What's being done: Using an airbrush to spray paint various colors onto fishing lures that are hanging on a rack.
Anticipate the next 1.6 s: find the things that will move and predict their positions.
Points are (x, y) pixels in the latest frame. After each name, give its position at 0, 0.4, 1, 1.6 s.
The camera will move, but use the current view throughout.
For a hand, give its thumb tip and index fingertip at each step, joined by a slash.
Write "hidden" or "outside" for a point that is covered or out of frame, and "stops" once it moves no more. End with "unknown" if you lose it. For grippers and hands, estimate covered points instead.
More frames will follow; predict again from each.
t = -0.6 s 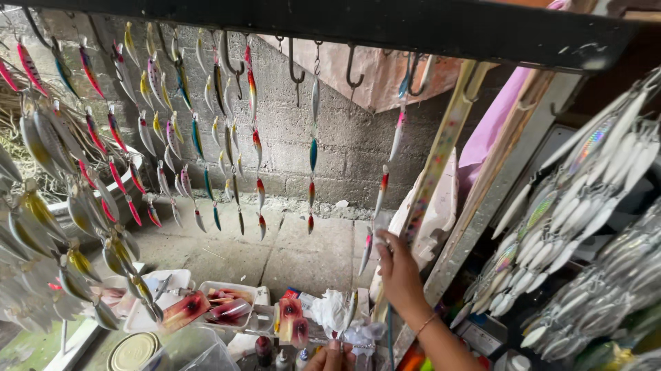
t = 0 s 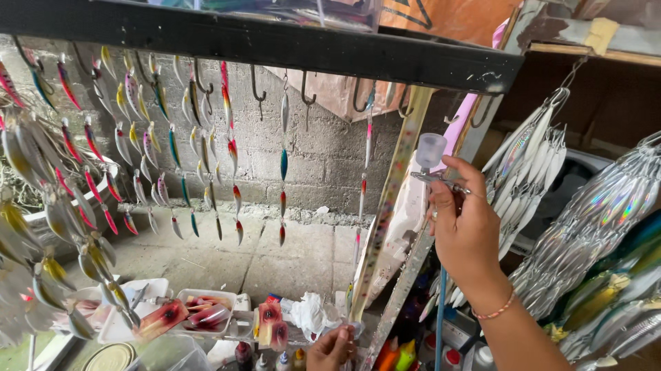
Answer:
silver airbrush with translucent paint cup: (432, 177) (462, 246) (420, 153) (407, 136)
left hand: (345, 332)/(351, 327) (342, 341)/(359, 343) (340, 333)/(343, 329) (343, 332)/(347, 326)
right hand: (437, 187)/(445, 162) (467, 265)/(460, 257) (430, 159)/(426, 141) (410, 147)/(415, 133)

